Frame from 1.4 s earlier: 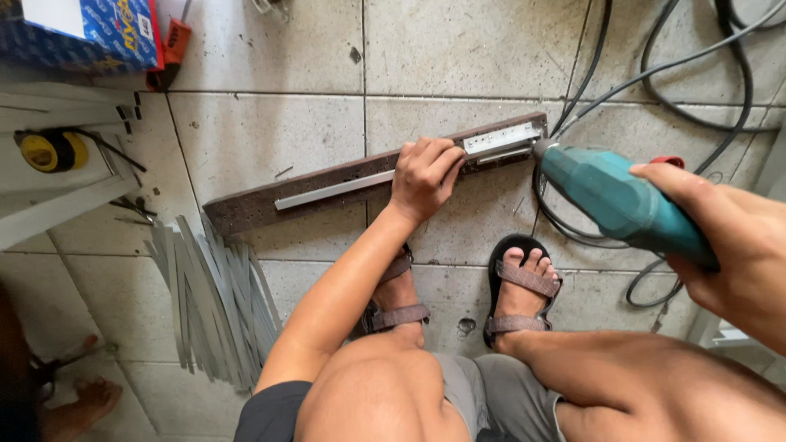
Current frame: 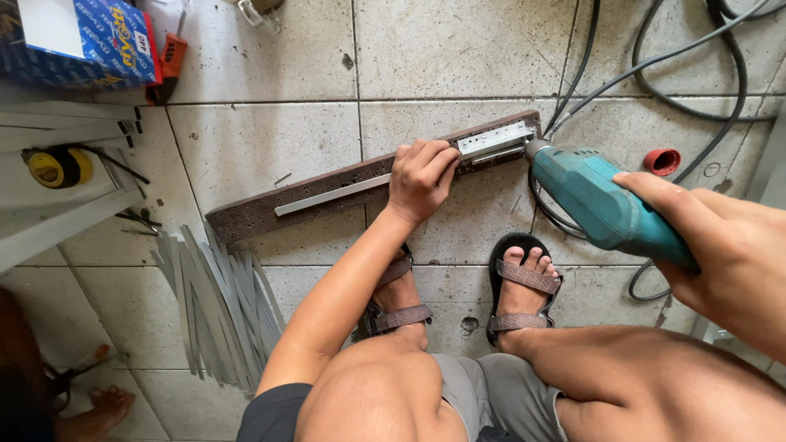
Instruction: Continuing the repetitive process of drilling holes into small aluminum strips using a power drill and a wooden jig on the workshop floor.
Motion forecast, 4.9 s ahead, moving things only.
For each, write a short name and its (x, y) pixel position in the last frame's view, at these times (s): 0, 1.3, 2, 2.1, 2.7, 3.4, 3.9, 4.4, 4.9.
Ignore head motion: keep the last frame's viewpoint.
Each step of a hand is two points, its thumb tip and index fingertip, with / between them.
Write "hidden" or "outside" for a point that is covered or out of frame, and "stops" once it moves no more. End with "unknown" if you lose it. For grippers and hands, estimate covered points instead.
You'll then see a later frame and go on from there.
teal power drill: (608, 205) (597, 203) (693, 238) (681, 240) (648, 245) (715, 297) stops
small stack of thin aluminum strips: (399, 177) (403, 178) (404, 174) (404, 176) (435, 205) (352, 234) (325, 198) (419, 218) (412, 259)
left hand: (456, 157)/(455, 155) (458, 159)/(458, 157) (457, 158)/(457, 155) (454, 159)/(453, 153) (475, 193)/(478, 197) (346, 227)/(352, 220) (193, 197)/(214, 201) (472, 293)/(471, 298) (512, 231)/(518, 217)
right hand: (664, 254)/(626, 181) (645, 250)/(615, 173) (731, 303)/(708, 217) unknown

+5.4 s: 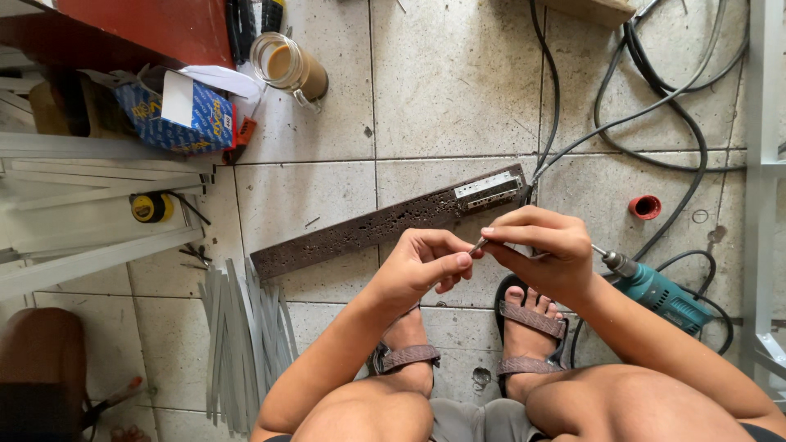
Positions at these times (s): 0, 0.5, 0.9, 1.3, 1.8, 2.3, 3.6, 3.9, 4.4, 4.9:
small stack of thin aluminum strips: (442, 277) (433, 305) (439, 311) (453, 299) (457, 297) (455, 296) (394, 266) (418, 244) (439, 240) (440, 235)
left hand: (472, 260)/(478, 253) (479, 265)/(481, 266) (484, 275)/(483, 278) (487, 280)/(488, 266) (490, 284)/(490, 270) (487, 283)/(487, 271) (465, 253)/(468, 236) (408, 252)/(406, 241) (335, 259)/(331, 250) (331, 256)/(329, 244)
right hand: (484, 246)/(484, 239) (487, 257)/(485, 260) (491, 267)/(491, 265) (491, 269)/(491, 271) (495, 270)/(493, 273) (490, 269)/(495, 280) (505, 233)/(508, 253) (550, 221)/(553, 238) (583, 217)/(584, 232) (585, 210)/(584, 229)

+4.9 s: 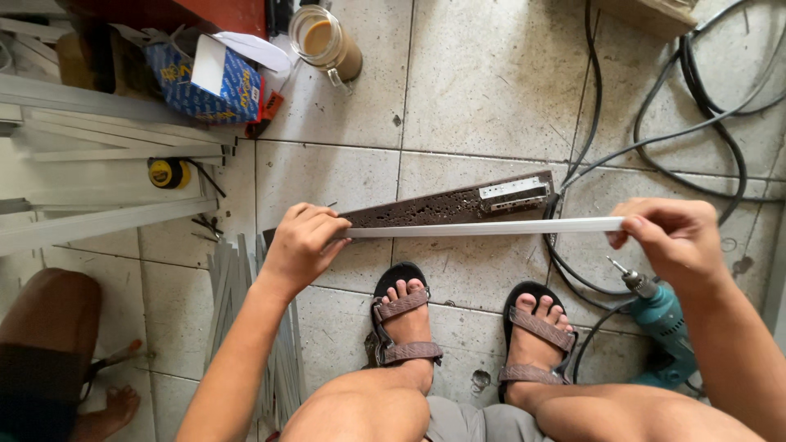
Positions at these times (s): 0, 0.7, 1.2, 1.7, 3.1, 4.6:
small stack of thin aluminum strips: (467, 230) (413, 256) (461, 284) (453, 306) (402, 258) (425, 216)
left hand: (349, 238)/(349, 227) (505, 248)/(511, 237) (490, 261)/(499, 261) (499, 284)/(506, 279) (506, 261)/(512, 256) (452, 212)/(451, 208)
right hand: (625, 220)/(619, 239) (507, 240)/(512, 261) (516, 248)/(508, 248) (513, 275)/(511, 277) (512, 257)/(512, 276) (539, 190)/(542, 201)

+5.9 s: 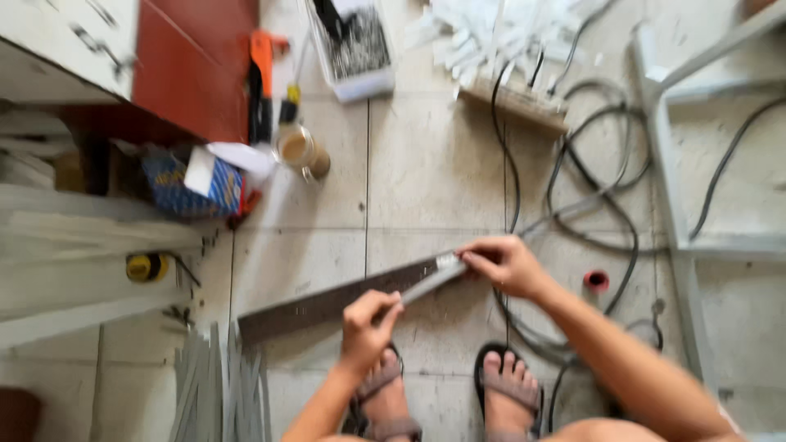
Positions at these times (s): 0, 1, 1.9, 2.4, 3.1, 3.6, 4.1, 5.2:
small stack of thin aluminum strips: (403, 297) (417, 306) (430, 325) (430, 348) (423, 369) (432, 349) (371, 322) (392, 288)
left hand: (401, 307)/(399, 308) (414, 320)/(409, 313) (442, 303)/(443, 310) (457, 307)/(459, 298) (471, 324)/(473, 319) (463, 317)/(462, 312) (444, 299)/(449, 286) (424, 283)/(423, 277)
right hand: (465, 261)/(455, 253) (480, 258)/(473, 240) (455, 298)/(449, 283) (474, 306)/(467, 301) (487, 325)/(475, 317) (476, 309)/(473, 307) (475, 278)/(478, 295) (484, 263)/(482, 265)

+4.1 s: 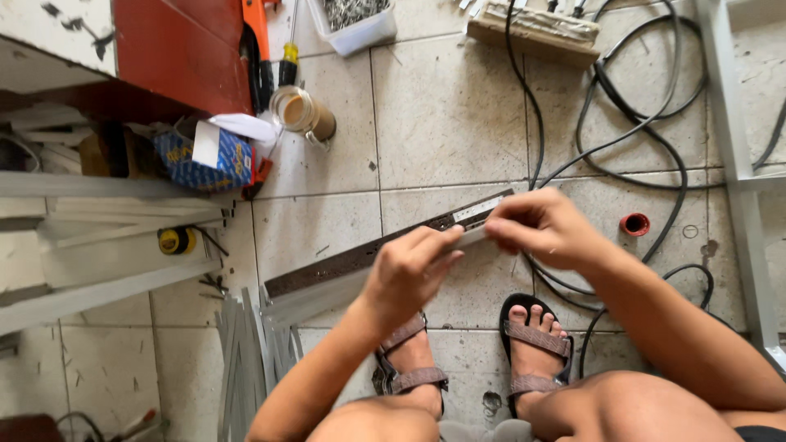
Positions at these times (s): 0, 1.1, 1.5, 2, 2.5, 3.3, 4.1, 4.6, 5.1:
teal power drill: (692, 323) (692, 323) (692, 323) (692, 323) (692, 323) (692, 323) (663, 318) (668, 260) (583, 237)
small stack of thin aluminum strips: (381, 276) (411, 241) stops
left hand: (456, 249)/(460, 236) (444, 234)/(442, 229) (443, 234)/(441, 231) (445, 232)/(443, 230) (449, 232)/(447, 228) (456, 225)/(450, 230) stops
right hand: (489, 225)/(493, 243) (507, 210)/(505, 212) (508, 208)/(511, 207) (514, 196)/(512, 192) (502, 201)/(503, 206) (524, 206)/(510, 195) (662, 347)/(661, 346) (705, 308)/(728, 243) (635, 285)/(619, 219)

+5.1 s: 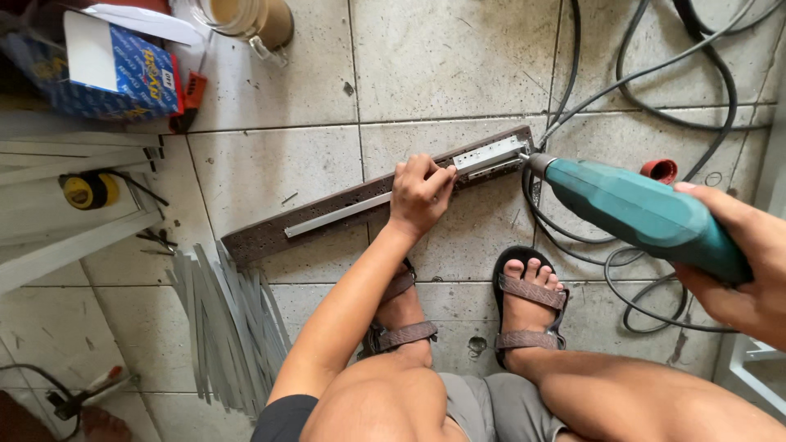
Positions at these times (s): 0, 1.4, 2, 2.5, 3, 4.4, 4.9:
teal power drill: (639, 215) (593, 187) (584, 192) (581, 191) (588, 193) (571, 202) (552, 223)
right hand: (683, 269)/(685, 191) (677, 250)/(618, 182) (675, 258)/(617, 192) (681, 256)/(618, 195) (674, 263)/(613, 196) (659, 252)/(608, 181) (667, 253)/(602, 193)

